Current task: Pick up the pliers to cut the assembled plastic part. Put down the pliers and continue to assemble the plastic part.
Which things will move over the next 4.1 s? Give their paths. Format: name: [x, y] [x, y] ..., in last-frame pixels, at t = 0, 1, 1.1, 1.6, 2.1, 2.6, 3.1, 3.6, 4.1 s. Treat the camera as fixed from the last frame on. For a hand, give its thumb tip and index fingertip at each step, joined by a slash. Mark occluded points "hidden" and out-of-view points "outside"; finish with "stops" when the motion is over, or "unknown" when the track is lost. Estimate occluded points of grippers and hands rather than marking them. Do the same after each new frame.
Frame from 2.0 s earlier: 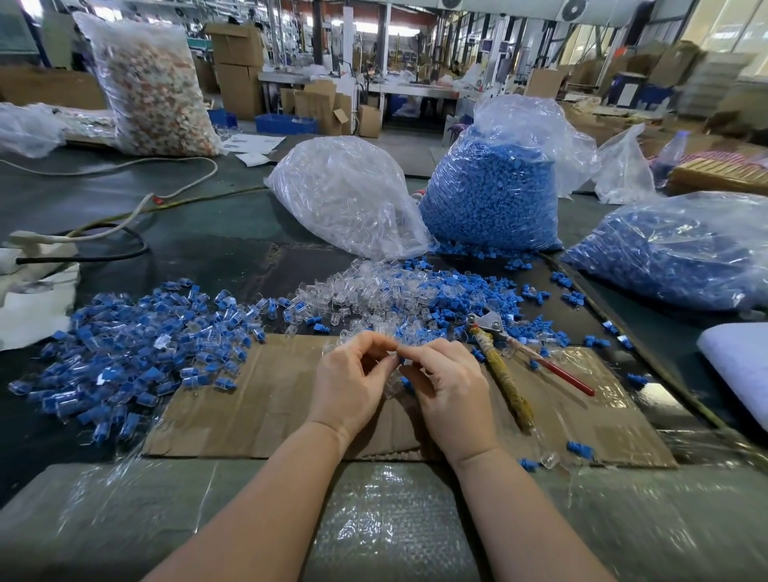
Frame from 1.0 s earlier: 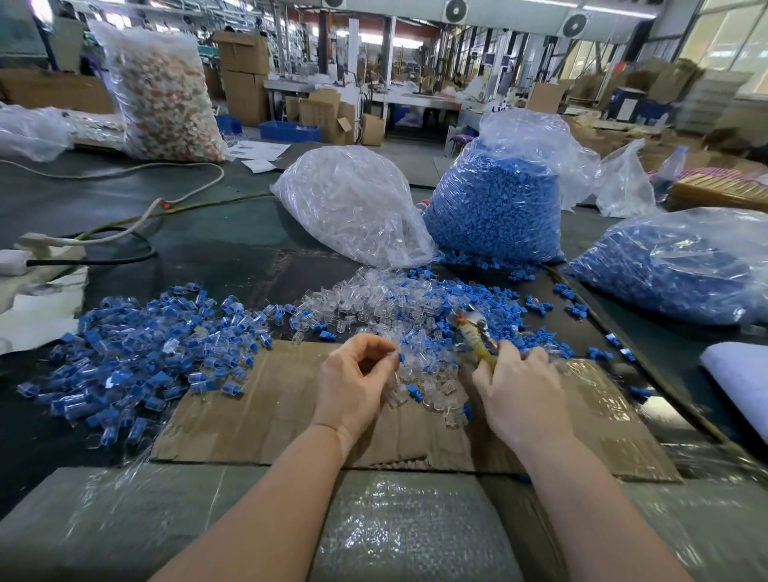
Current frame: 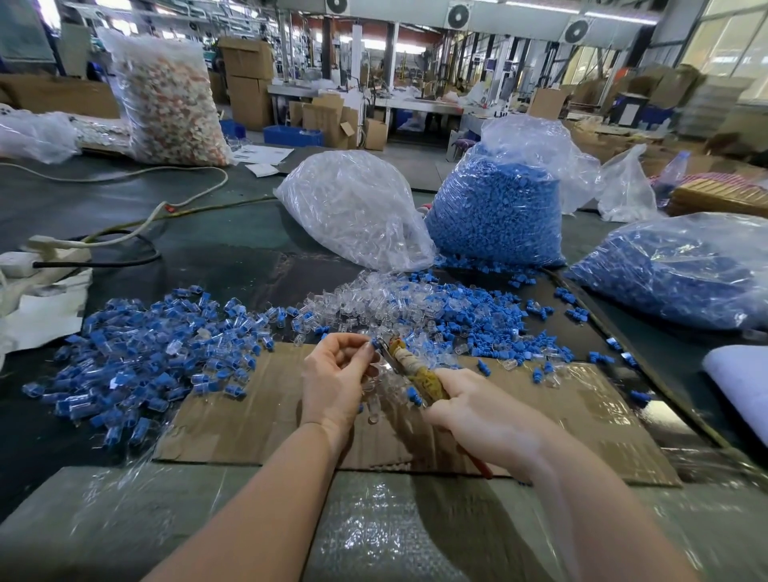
pliers with red and taped yellow handles: [425, 380] [426, 383] [426, 383] [427, 384] [481, 360] [499, 376] [517, 386] stops
small blue and clear plastic part: hidden hidden hidden hidden hidden hidden hidden [387, 371] [425, 372]
left hand: [370, 344]/[369, 339] [371, 348]/[374, 345] [372, 348]/[374, 345] [372, 349]/[374, 346] [379, 351]/[380, 345] [368, 343]/[373, 327] [311, 342]/[294, 319] [396, 369]/[400, 363] [431, 393]/[430, 354]
right hand: [429, 404]/[430, 407] [425, 400]/[403, 391] [426, 399]/[403, 386] [432, 399]/[416, 403] [473, 377]/[493, 344] [488, 384]/[520, 354] [476, 371]/[466, 352] [442, 403]/[445, 388] [424, 371]/[422, 363]

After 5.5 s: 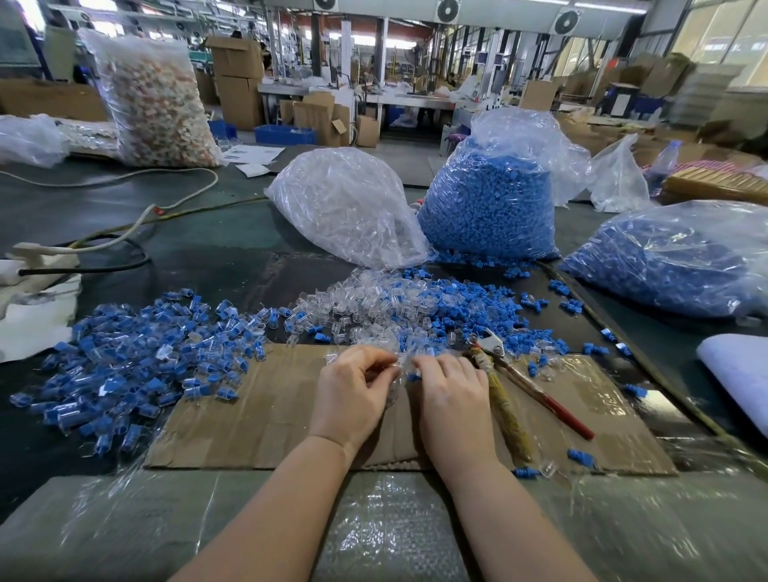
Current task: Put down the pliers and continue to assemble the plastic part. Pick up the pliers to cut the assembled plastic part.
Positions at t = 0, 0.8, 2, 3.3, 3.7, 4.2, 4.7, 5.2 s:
pliers with red and taped yellow handles: [509, 382] [509, 382] [509, 382] [497, 371] [482, 350] [434, 370] stops
small blue and clear plastic part: [397, 364] [401, 363] [406, 369] [407, 360] [402, 336] [387, 336] stops
left hand: [394, 369]/[398, 353] [395, 366]/[404, 358] [400, 370]/[410, 363] [409, 362]/[412, 357] [403, 336]/[403, 332] [380, 334]/[383, 332] stops
right hand: [431, 401]/[421, 378] [435, 379]/[421, 359] [407, 375]/[414, 380] [486, 385]/[519, 364] [474, 360]/[489, 368] [436, 404]/[433, 389] [431, 402]/[427, 389] [432, 398]/[426, 391]

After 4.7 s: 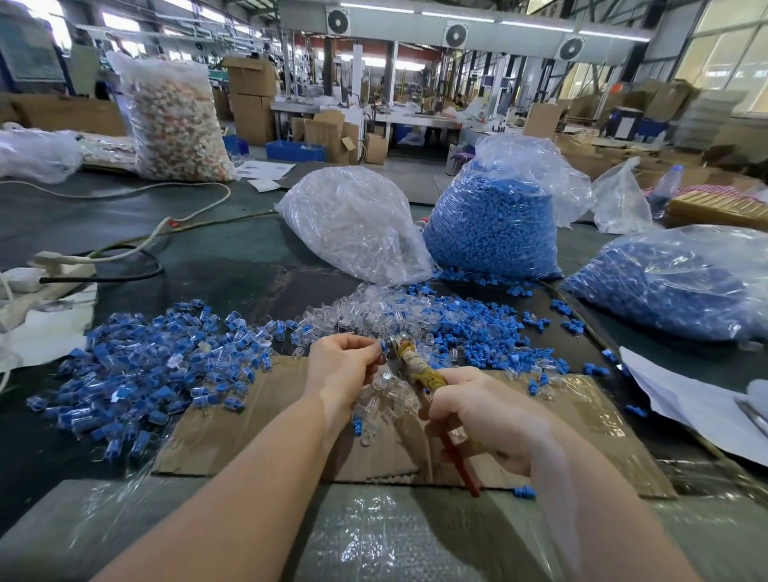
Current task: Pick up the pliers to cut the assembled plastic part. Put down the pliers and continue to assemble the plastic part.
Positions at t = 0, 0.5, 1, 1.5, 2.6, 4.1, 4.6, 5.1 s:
pliers with red and taped yellow handles: [428, 383] [431, 382] [427, 381] [500, 390] [510, 399] stops
small blue and clear plastic part: hidden hidden hidden hidden [393, 391] [364, 362] [393, 376] [406, 384]
left hand: [378, 348]/[380, 349] [381, 348]/[384, 347] [368, 342]/[370, 339] [283, 353]/[285, 339] [404, 401]/[404, 389] [363, 363]/[368, 353] [390, 379]/[398, 371] [402, 385]/[412, 379]
right hand: [433, 415]/[429, 403] [433, 412]/[428, 405] [420, 413]/[407, 393] [489, 397]/[511, 372] [474, 376]/[463, 373] [401, 384]/[383, 381] [434, 384]/[427, 374] [416, 394]/[418, 390]

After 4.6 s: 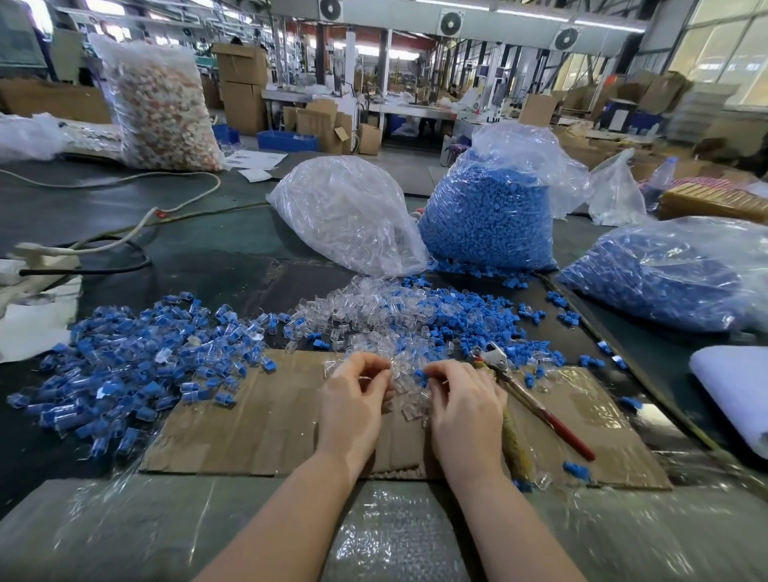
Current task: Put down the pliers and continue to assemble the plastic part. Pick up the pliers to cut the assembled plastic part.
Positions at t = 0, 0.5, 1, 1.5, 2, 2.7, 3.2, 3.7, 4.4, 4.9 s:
pliers with red and taped yellow handles: [511, 391] [511, 391] [511, 391] [511, 391] [511, 391] [440, 374] [420, 395] [416, 396] [418, 395] [514, 378]
small blue and clear plastic part: [389, 371] [402, 379] [402, 383] [403, 386] [395, 376] [385, 359] [381, 358] [377, 358] [378, 360] [308, 340]
left hand: [385, 374]/[393, 367] [397, 381]/[408, 374] [396, 380]/[406, 372] [397, 380]/[406, 374] [392, 378]/[395, 369] [383, 361]/[382, 357] [376, 360]/[376, 358] [374, 357]/[373, 357] [373, 363]/[375, 358] [302, 340]/[307, 329]
right hand: [430, 379]/[424, 369] [412, 389]/[414, 385] [406, 388]/[405, 384] [400, 391]/[402, 380] [447, 372]/[458, 350] [436, 385]/[437, 400] [425, 413]/[429, 420] [424, 416]/[428, 419] [412, 405]/[410, 415] [499, 391]/[521, 363]

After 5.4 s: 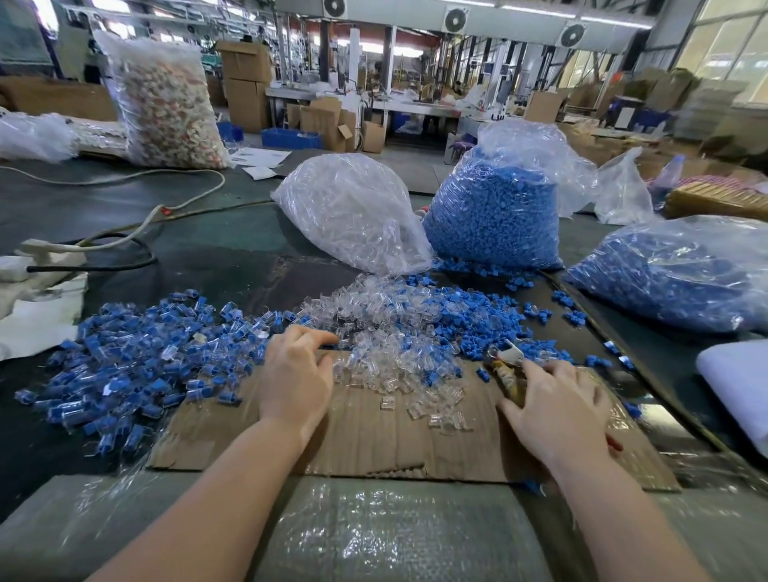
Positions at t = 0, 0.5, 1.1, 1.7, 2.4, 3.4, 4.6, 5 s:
pliers with red and taped yellow handles: [514, 382] [528, 391] [528, 391] [528, 391] [528, 391] [528, 391] [516, 384] [475, 371]
small blue and clear plastic part: hidden hidden hidden [435, 391] [402, 363] [419, 378] [410, 371] [398, 359]
left hand: [329, 346]/[334, 333] [470, 418]/[469, 389] [450, 398]/[459, 371] [434, 388]/[440, 380] [402, 368]/[411, 356] [413, 376]/[422, 369] [406, 372]/[410, 362] [393, 360]/[395, 356]
right hand: [496, 391]/[518, 358] [487, 362]/[481, 367] [461, 359]/[453, 345] [457, 367]/[451, 354] [440, 374]/[437, 370] [416, 386]/[412, 364] [512, 389]/[541, 384] [465, 361]/[467, 396]

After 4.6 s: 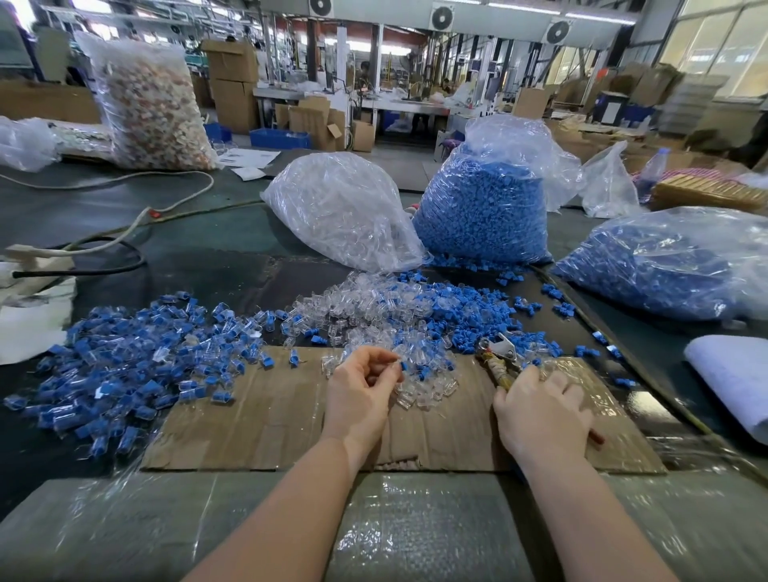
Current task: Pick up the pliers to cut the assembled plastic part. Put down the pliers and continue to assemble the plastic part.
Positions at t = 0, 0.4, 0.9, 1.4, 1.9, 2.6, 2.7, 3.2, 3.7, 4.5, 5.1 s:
pliers with red and taped yellow handles: [506, 374] [465, 362] [438, 388] [434, 387] [434, 387] [498, 370] [502, 375] [518, 375] stops
small blue and clear plastic part: [402, 365] [390, 354] [390, 354] [389, 354] [388, 354] [392, 358] [393, 358] [324, 332] hidden hidden hidden
left hand: [399, 366]/[402, 356] [385, 355]/[387, 351] [384, 358]/[385, 352] [382, 355]/[384, 351] [382, 357]/[386, 352] [385, 360]/[390, 353] [387, 360]/[394, 351] [320, 330]/[325, 323] [304, 344]/[302, 328] [408, 382]/[405, 375] [408, 387]/[404, 383]
right hand: [503, 380]/[532, 375] [456, 354]/[459, 387] [437, 412]/[443, 418] [436, 407]/[447, 410] [434, 406]/[445, 414] [485, 379]/[495, 353] [484, 380]/[501, 357] [459, 363]/[459, 342] [461, 353]/[451, 345] [427, 354]/[419, 361] [439, 362]/[421, 363]

